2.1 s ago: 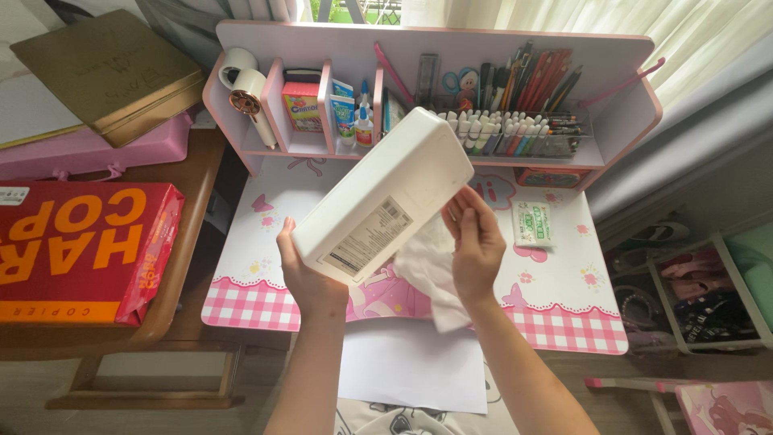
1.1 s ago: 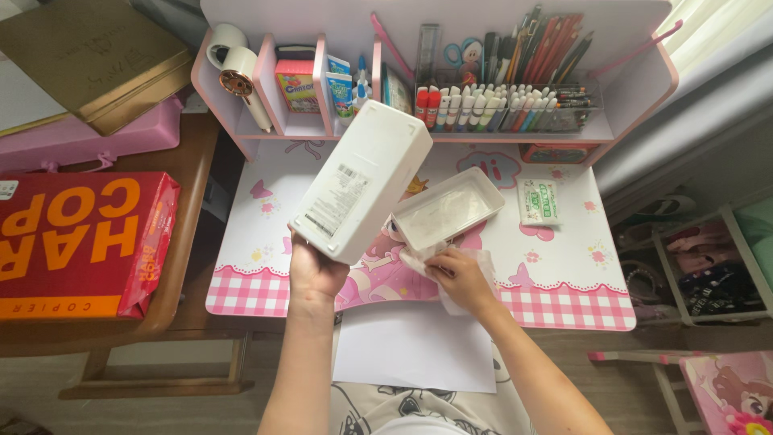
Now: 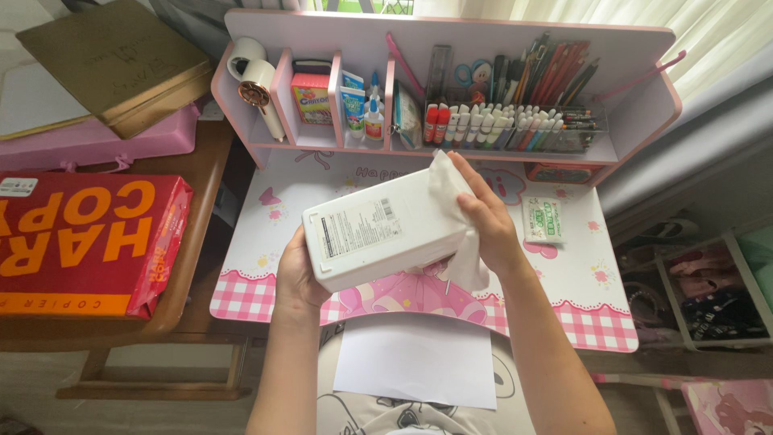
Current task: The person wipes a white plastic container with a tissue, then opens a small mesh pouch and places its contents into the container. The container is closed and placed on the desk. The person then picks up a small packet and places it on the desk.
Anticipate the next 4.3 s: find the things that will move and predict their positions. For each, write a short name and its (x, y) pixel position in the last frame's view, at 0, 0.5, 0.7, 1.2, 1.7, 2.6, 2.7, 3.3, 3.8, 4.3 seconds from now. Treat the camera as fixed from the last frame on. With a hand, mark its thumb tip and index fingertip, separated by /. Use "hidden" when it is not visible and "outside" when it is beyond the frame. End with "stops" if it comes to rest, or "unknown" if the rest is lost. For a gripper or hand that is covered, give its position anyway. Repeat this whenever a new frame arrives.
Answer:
white plastic container base with barcode label: (384, 228) (421, 215) (427, 211) (410, 193) (399, 203) (405, 229) (412, 226) (417, 210) (410, 217) (408, 194)
white tissue: (459, 217) (467, 191) (442, 222) (387, 230) (420, 232) (438, 252) (445, 245) (393, 218) (465, 195) (422, 197)
left hand: (310, 219)/(335, 210) (350, 227)/(371, 214) (357, 226)/(379, 212) (328, 214)/(366, 195) (312, 214)/(362, 187) (352, 225)/(396, 220) (356, 225)/(401, 222) (341, 206)/(383, 197) (329, 205)/(373, 202) (335, 187)/(376, 181)
right hand: (468, 198)/(455, 162) (494, 196)/(488, 171) (451, 221)/(439, 197) (378, 245)/(379, 213) (366, 254)/(353, 205) (456, 217)/(454, 180) (470, 208)/(465, 172) (388, 257)/(396, 202) (453, 200)/(476, 157) (412, 224)/(416, 181)

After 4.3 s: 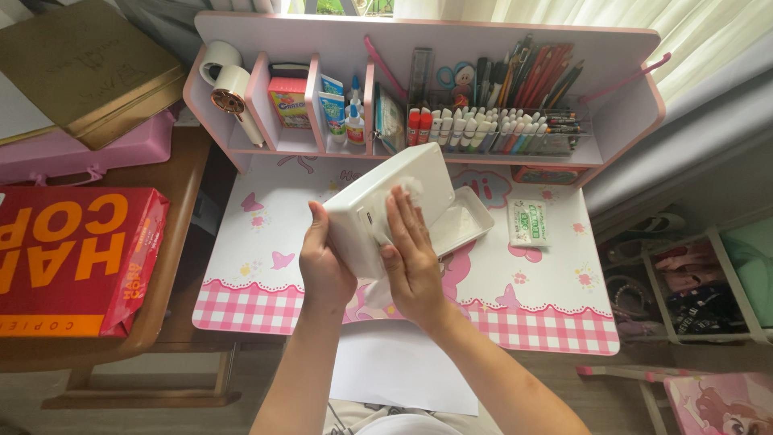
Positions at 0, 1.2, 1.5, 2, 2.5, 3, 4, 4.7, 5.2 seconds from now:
white plastic container base with barcode label: (388, 208) (314, 220) stops
translucent white container lid with cartoon sticker: (460, 222) (460, 222) (460, 222) (450, 214) (471, 214) (468, 209) (456, 218) (459, 234) (465, 224)
white tissue: (394, 224) (466, 246) (480, 244) (499, 252) (502, 210) (540, 210) (491, 227) (504, 229) (454, 199)
left hand: (308, 205)/(352, 196) (372, 273)/(337, 266) (400, 218)/(381, 213) (416, 212)/(409, 203) (431, 219)/(421, 213) (397, 197)/(418, 202) (387, 196)/(401, 193) (390, 199)/(404, 198) (408, 204)/(406, 192)
right hand: (388, 245)/(392, 200) (499, 224)/(479, 213) (514, 225)/(495, 214) (532, 230)/(517, 217) (517, 189)/(514, 178) (456, 155)/(457, 141) (423, 224)/(398, 202) (429, 222)/(407, 201) (458, 141)/(451, 118)

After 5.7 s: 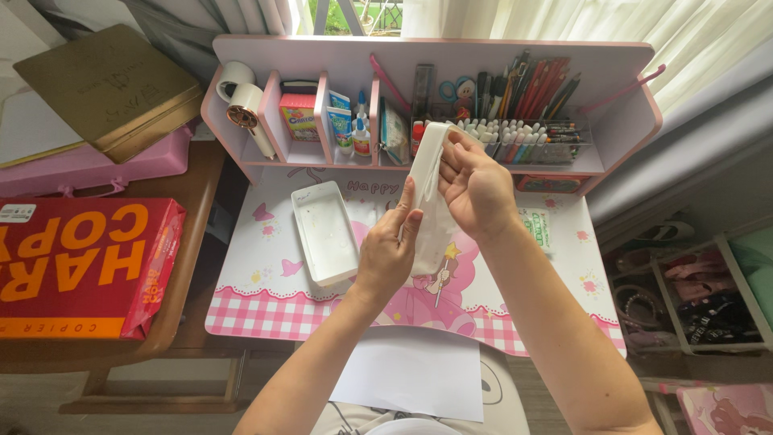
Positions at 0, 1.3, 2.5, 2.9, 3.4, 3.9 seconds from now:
translucent white container lid with cartoon sticker: (432, 199) (421, 169) (417, 180) (428, 188) (426, 199) (421, 191)
white tissue: (444, 181) (428, 240) (421, 242) (453, 225) (481, 191) (441, 212)
left hand: (420, 213)/(411, 178) (394, 197)/(378, 154) (398, 231)/(380, 183) (406, 238)/(390, 193) (401, 241)/(391, 200) (400, 228)/(390, 195)
right hand: (463, 147)/(442, 131) (404, 268)/(388, 245) (390, 273)/(380, 255) (425, 256)/(409, 235) (464, 214)/(459, 185) (423, 252)/(418, 220)

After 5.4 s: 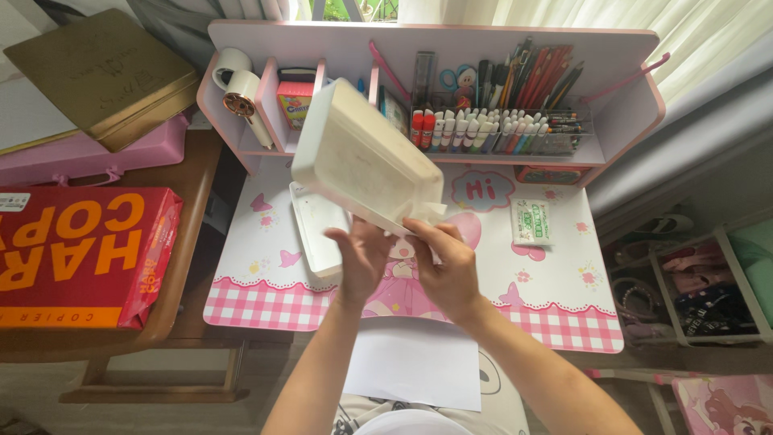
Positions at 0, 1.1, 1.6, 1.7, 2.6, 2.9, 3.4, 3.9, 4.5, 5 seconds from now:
translucent white container lid with cartoon sticker: (366, 160) (396, 144) (407, 155) (403, 158) (411, 175) (416, 188) (423, 191) (413, 178) (390, 172) (412, 164)
white tissue: (425, 215) (414, 212) (430, 209) (428, 208) (448, 168) (456, 138) (473, 128) (448, 199) (420, 189) (419, 215)
left hand: (324, 233)/(374, 189) (363, 204)/(394, 217) (370, 205)/(397, 225) (367, 203)/(399, 217) (376, 202)/(388, 245) (385, 211)/(406, 243) (396, 214)/(416, 242) (380, 206)/(412, 233) (360, 204)/(402, 227) (383, 211)/(409, 234)
right hand: (411, 240)/(408, 222) (419, 249)/(401, 222) (435, 239)/(414, 226) (438, 237)/(415, 225) (456, 198)/(422, 186) (459, 178)/(434, 158) (456, 173)/(447, 136) (444, 234)/(427, 210) (437, 215)/(430, 204) (404, 231)/(418, 201)

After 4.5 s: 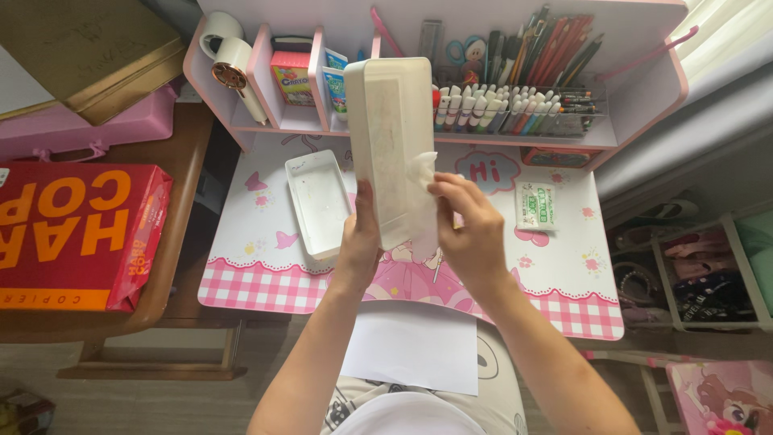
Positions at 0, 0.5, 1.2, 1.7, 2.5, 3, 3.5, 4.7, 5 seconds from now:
translucent white container lid with cartoon sticker: (391, 151) (414, 142) (439, 189) (433, 170) (439, 174) (430, 165) (409, 153) (427, 238) (421, 220)
white tissue: (423, 170) (420, 197) (466, 121) (424, 164) (444, 141) (419, 187) (412, 212) (492, 218) (506, 219)
left hand: (359, 184)/(402, 210) (383, 193)/(410, 217) (411, 220)/(410, 255) (400, 200)/(412, 239) (394, 197)/(388, 242) (387, 195)/(414, 221) (361, 173)/(406, 184) (308, 185)/(358, 196) (312, 187)/(343, 220)
right hand: (440, 199)/(433, 186) (405, 214)/(420, 182) (440, 144)/(456, 112) (414, 196)/(404, 176) (448, 156)/(440, 148) (424, 219)/(400, 202) (400, 257)/(390, 240) (516, 263)/(485, 221) (507, 213)/(498, 196)

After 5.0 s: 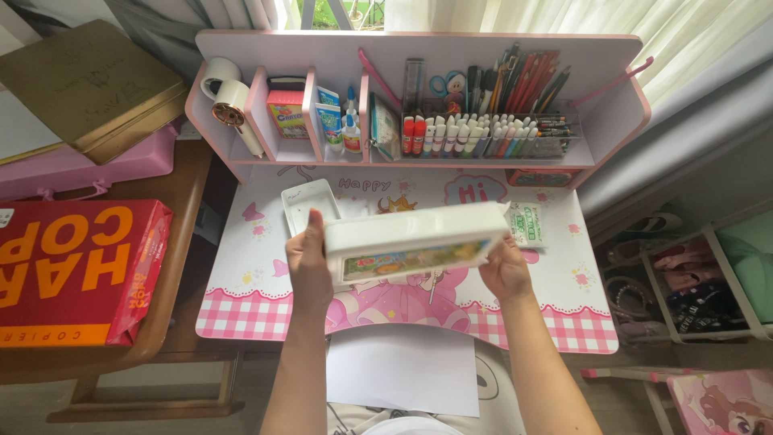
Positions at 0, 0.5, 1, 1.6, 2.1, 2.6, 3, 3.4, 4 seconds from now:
translucent white container lid with cartoon sticker: (415, 244) (391, 218) (390, 207) (398, 225) (409, 209) (410, 219) (424, 219) (433, 225) (443, 234)
white tissue: (498, 239) (427, 236) (378, 235) (442, 179) (402, 225) (456, 162) (464, 165) (465, 185) hidden
left hand: (310, 217)/(340, 247) (325, 221)/(333, 262) (329, 232)/(338, 265) (353, 232)/(352, 268) (339, 222)/(361, 259) (358, 220)/(359, 264) (390, 223)/(375, 262) (406, 221)/(383, 263) (432, 241)/(406, 271)
right hand: (498, 234)/(489, 217) (430, 226)/(430, 209) (375, 275)/(367, 242) (444, 199)/(431, 177) (394, 262)/(384, 224) (461, 182)/(450, 167) (477, 182)/(467, 169) (485, 198)/(464, 187) (489, 203)/(451, 203)

